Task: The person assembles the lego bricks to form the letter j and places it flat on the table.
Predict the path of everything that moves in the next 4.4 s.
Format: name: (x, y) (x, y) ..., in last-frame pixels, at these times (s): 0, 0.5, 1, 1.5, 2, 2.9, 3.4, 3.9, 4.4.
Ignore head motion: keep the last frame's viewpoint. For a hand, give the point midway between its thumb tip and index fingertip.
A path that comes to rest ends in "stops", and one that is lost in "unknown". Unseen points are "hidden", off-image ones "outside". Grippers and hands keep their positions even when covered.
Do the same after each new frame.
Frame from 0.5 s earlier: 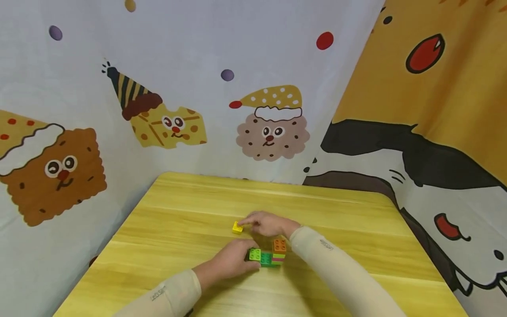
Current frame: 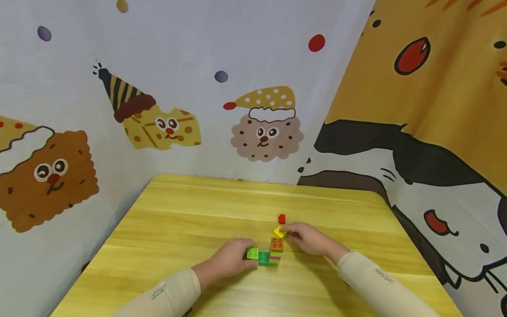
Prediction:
yellow square lego brick: (280, 232) (293, 238) (288, 231) (282, 237) stops

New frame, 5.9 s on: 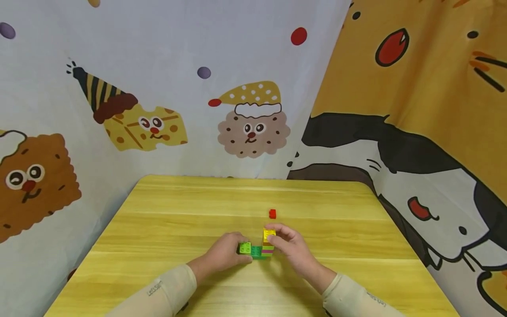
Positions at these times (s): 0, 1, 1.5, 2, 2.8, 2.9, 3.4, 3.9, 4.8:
yellow square lego brick: (269, 235) (270, 234) (270, 234) (269, 234) (268, 222) (267, 219) (270, 225) stops
right hand: (268, 233) (286, 218) (291, 219) (286, 220) (268, 223) (268, 220) (269, 227) (269, 228) (274, 221)

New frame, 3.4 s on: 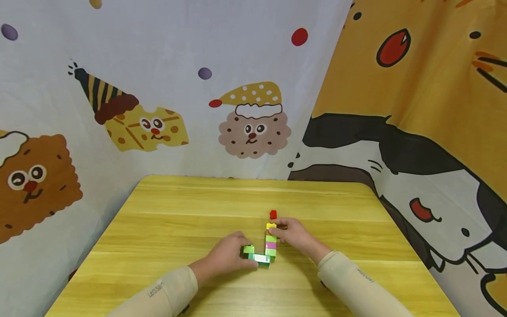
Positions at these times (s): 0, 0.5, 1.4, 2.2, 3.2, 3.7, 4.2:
right hand: (269, 228) (270, 229) (274, 222) (276, 216) stops

